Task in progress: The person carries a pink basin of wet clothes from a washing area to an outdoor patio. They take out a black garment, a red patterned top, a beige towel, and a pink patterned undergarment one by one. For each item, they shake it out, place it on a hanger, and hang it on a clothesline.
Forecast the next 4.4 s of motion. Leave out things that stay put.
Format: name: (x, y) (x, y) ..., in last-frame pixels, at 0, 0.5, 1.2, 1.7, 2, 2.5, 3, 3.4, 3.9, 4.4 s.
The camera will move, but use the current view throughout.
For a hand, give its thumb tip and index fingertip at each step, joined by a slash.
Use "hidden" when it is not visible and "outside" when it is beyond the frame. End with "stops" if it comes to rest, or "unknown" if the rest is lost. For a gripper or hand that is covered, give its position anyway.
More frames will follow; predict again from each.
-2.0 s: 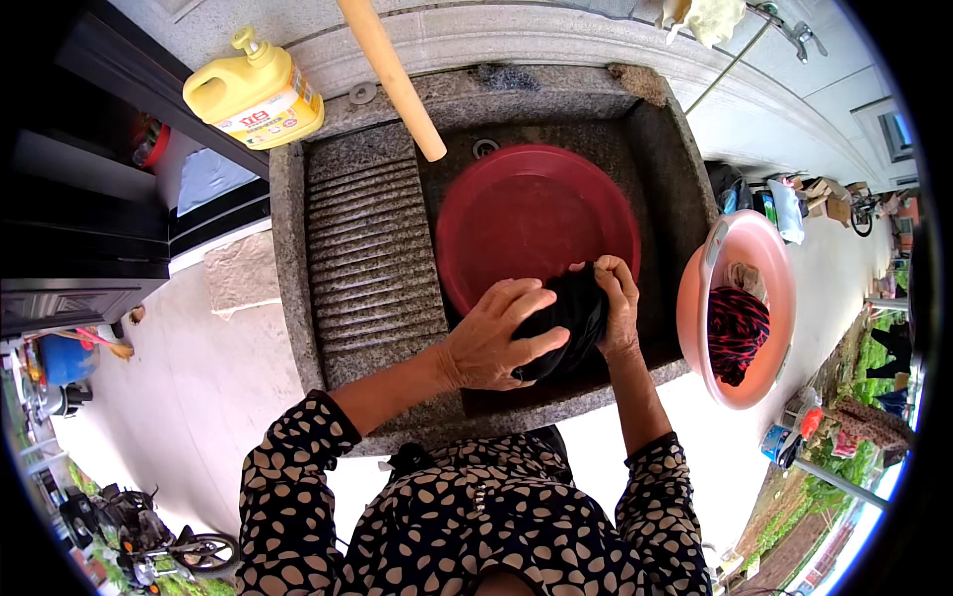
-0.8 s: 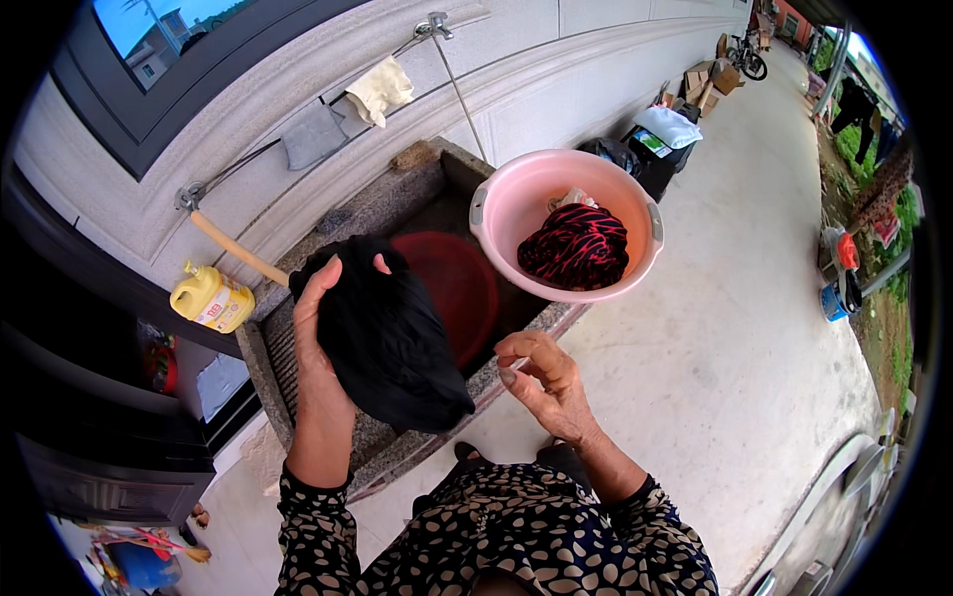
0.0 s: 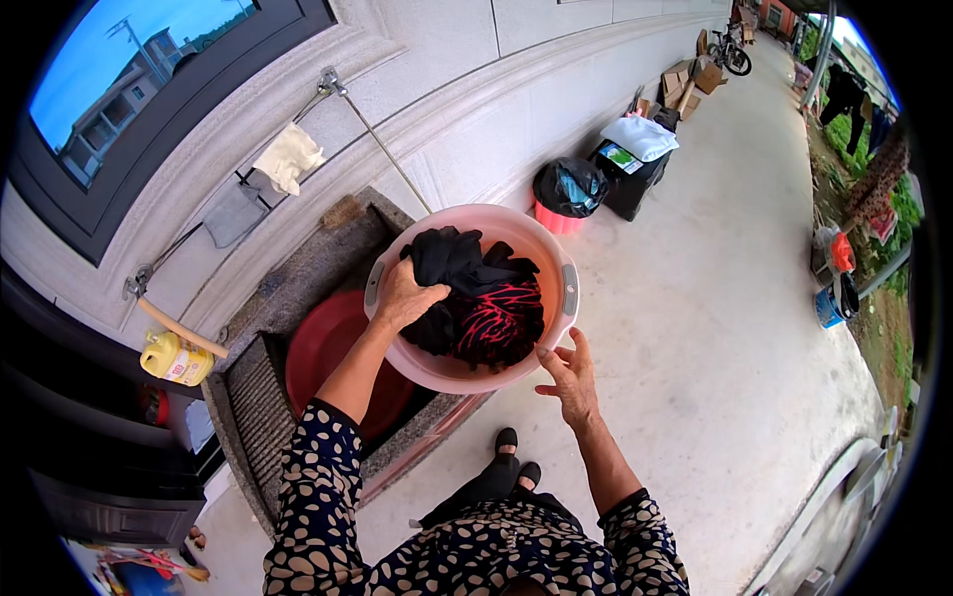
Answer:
black pants: (450, 271) (445, 282) (588, 212) (743, 200) (777, 176) (800, 156) (788, 117) (794, 104) (786, 84) (789, 76)
pink basin of wet clothes: (474, 299) (480, 295) (637, 231) (770, 226) (798, 202) (817, 174) (803, 130) (807, 116) (798, 93) (799, 85)
left hand: (446, 285)/(433, 264) (418, 291)/(412, 277) (557, 218)/(541, 199) (734, 192)/(725, 184) (773, 170)/(765, 163) (796, 149)/(790, 146) (784, 111)/(779, 106) (789, 97)/(785, 95) (783, 80)/(778, 77) (786, 72)/(783, 70)
right hand: (542, 348)/(570, 331) (526, 347)/(532, 329) (689, 302)/(681, 283) (792, 284)/(784, 282) (816, 254)/(810, 254) (833, 212)/(829, 213) (819, 158)/(816, 159) (820, 139)/(819, 140) (811, 113)/(810, 114) (809, 101)/(809, 103)

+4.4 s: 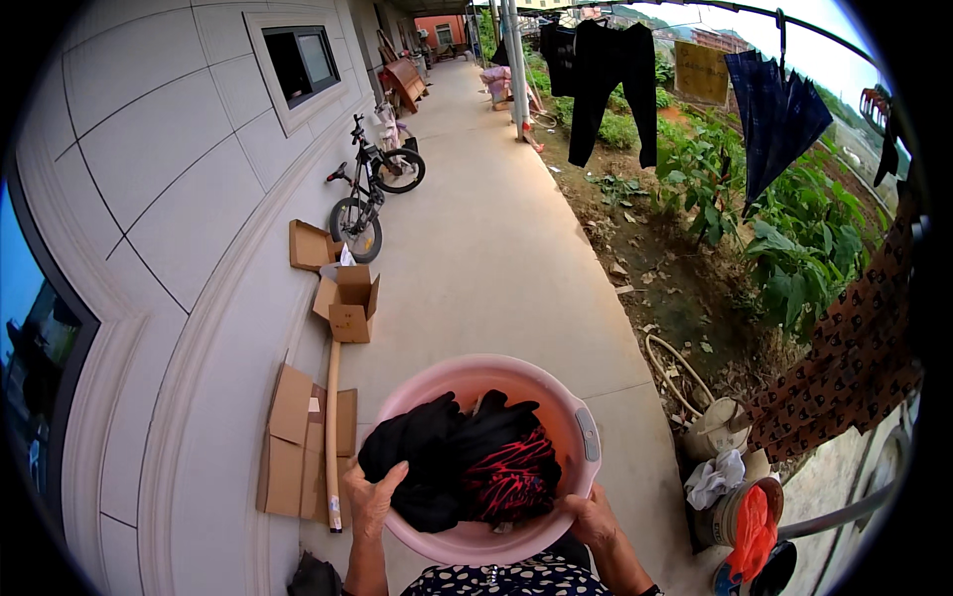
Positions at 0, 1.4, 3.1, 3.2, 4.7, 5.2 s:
black pants: (426, 454) (488, 151) (459, 107) (457, 107) (398, 117) (381, 120)
pink basin of wet clothes: (484, 459) (509, 151) (470, 107) (469, 107) (405, 114) (388, 120)
left hand: (403, 465)/(391, 449) (482, 150)/(474, 153) (456, 106)/(451, 108) (455, 106)/(450, 108) (396, 118)/(391, 120) (381, 119)/(379, 121)
right hand: (559, 502)/(559, 485) (544, 168)/(545, 167) (492, 110)/(491, 112) (491, 110)/(490, 112) (421, 111)/(419, 113) (402, 117)/(400, 119)

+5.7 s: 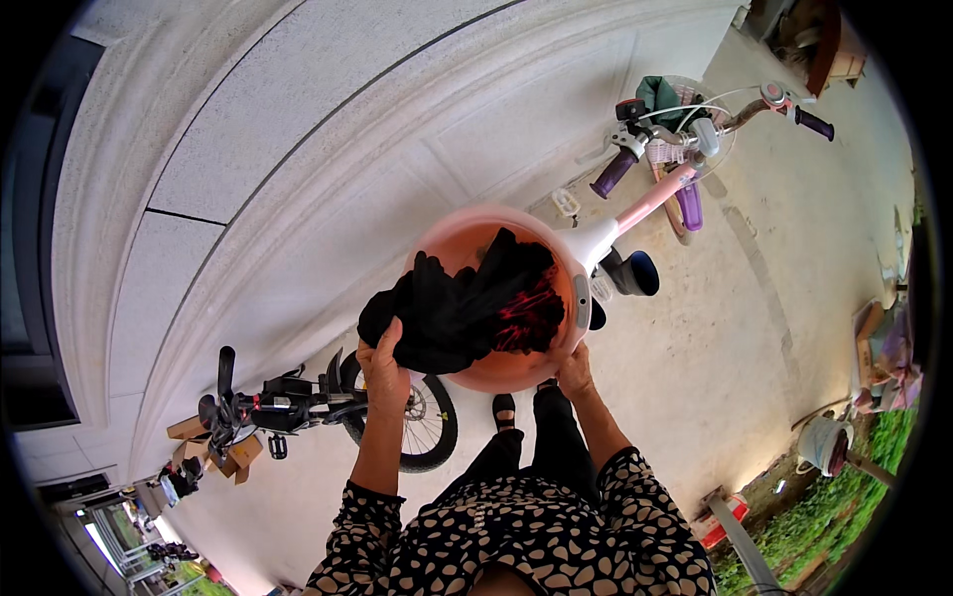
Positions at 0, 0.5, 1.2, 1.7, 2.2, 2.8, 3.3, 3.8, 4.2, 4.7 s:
black pants: (439, 310) (393, 320) (206, 269) (32, 321) outside outside outside outside hidden hidden
pink basin of wet clothes: (499, 299) (492, 293) (490, 288) (482, 287) (533, 502) stops
left hand: (394, 321)/(390, 305) (317, 339)/(317, 313) (46, 327)/(41, 272) unknown
right hand: (552, 351)/(552, 329) (543, 336)/(551, 310) (541, 331)/(579, 306) (538, 331)/(578, 309) (561, 544)/(581, 451) unknown

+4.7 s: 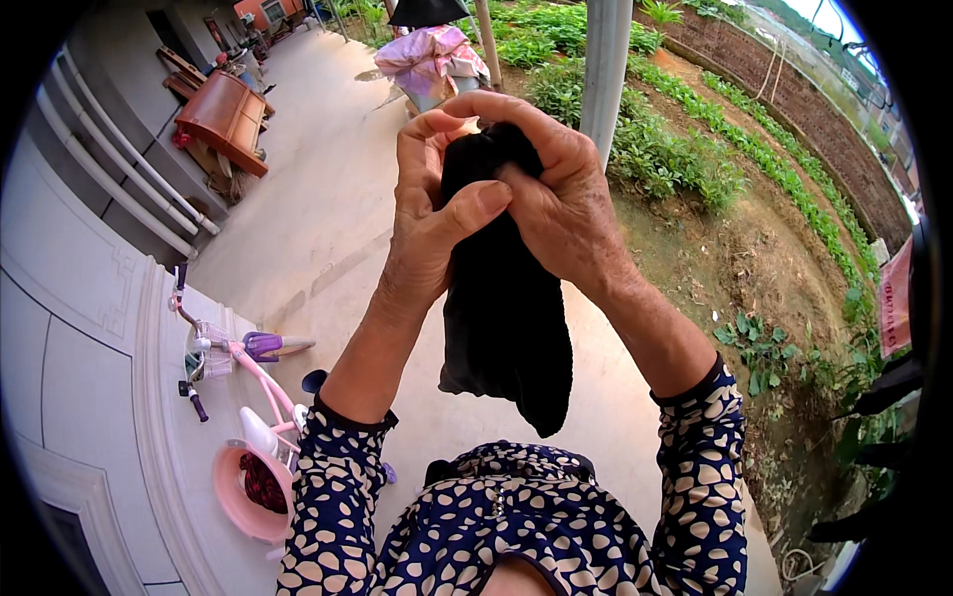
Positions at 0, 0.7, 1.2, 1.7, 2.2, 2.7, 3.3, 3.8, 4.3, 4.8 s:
black pants: (506, 291) (606, 211) (690, 192) (727, 204) (742, 176) (712, 190) (727, 184) (718, 144) (731, 184) (692, 173)
left hand: (496, 193)/(441, 131) (567, 290)/(561, 293) (588, 124)/(579, 112) (616, 122)/(611, 114) (645, 96)/(645, 97) (649, 112)/(638, 115) (719, 163)/(731, 159) (710, 64)/(727, 74) (722, 153)/(736, 155) (642, 87)/(651, 82)
right hand: (484, 164)/(453, 117) (661, 116)/(650, 91) (794, 164)/(790, 156) (795, 188)/(788, 184) (817, 173)/(811, 166) (810, 201)/(800, 201) (760, 125)/(748, 133) (707, 227)/(699, 214) (756, 234)/(737, 199) (772, 214)/(772, 203)

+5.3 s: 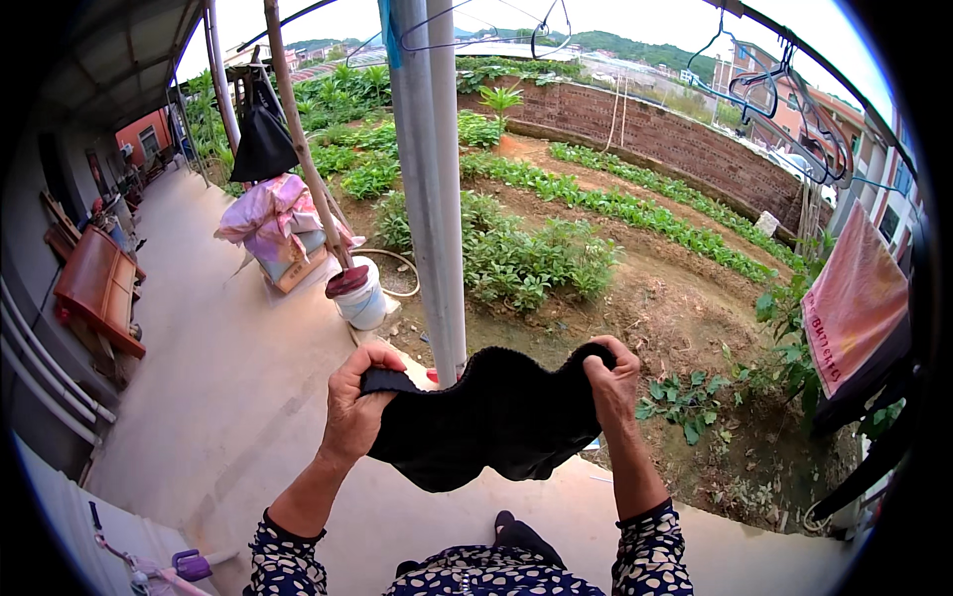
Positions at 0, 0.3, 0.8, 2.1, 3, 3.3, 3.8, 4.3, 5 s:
black pants: (488, 420) (512, 384) (571, 358) (592, 359) (673, 368) (678, 354) (663, 346) (601, 353) (556, 365)
gray and orange hanger: (804, 122) (804, 122) (804, 122) (806, 113) (852, 216) (757, 326) (719, 299) (604, 309) (600, 364)
left hand: (389, 379)/(387, 367) (423, 359)/(426, 343) (472, 325)/(487, 323) (590, 334)/(610, 330) (675, 345)/(685, 340) (669, 322)/(680, 320) (645, 319)/(657, 316) (576, 297)/(597, 294) (485, 284)/(499, 286)
right hand: (594, 359)/(588, 354) (621, 329)/(613, 323) (675, 334)/(670, 329) (838, 133)/(830, 145) (856, 304)/(864, 292) (768, 364)/(770, 354) (739, 368)/(727, 366) (663, 373)/(645, 386) (651, 393)/(661, 400)

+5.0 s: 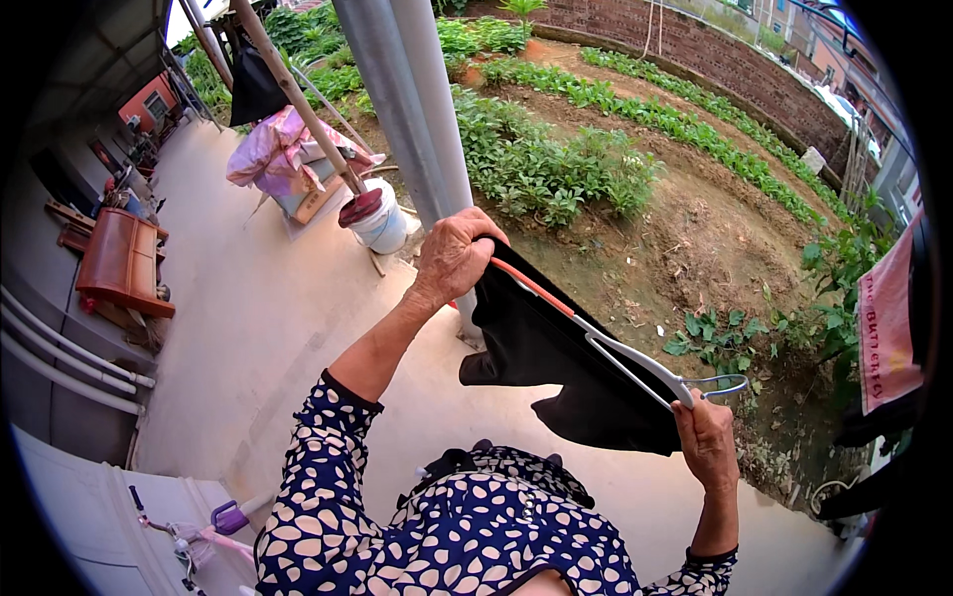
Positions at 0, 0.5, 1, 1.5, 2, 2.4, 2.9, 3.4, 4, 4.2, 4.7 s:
black pants: (558, 358) (568, 363) (614, 368) (554, 371) (505, 359) (433, 360) (361, 375) (227, 224) (248, 82) (265, 61) (293, 49)
gray and orange hanger: (618, 355) (620, 353) (649, 295) (567, 293) (499, 285) (486, 314) (361, 292) (203, 127) outside outside outside
left hand: (476, 244)/(495, 245) (514, 261)/(531, 266) (517, 255)/(527, 237) (433, 252)/(439, 237) (380, 256)/(386, 236) (375, 281)/(381, 259) (292, 265)/(310, 247) (187, 278)/(190, 277) (185, 289)/(187, 290) (185, 260)/(186, 261) (212, 195)/(213, 195)
right hand: (673, 406)/(683, 415) (668, 395)/(679, 409) (706, 377)/(701, 371) (719, 441)/(736, 391) (681, 407)/(689, 394) (606, 444)/(618, 418) (482, 419)/(480, 392) (227, 150)/(242, 145) (225, 1)/outside outside outside

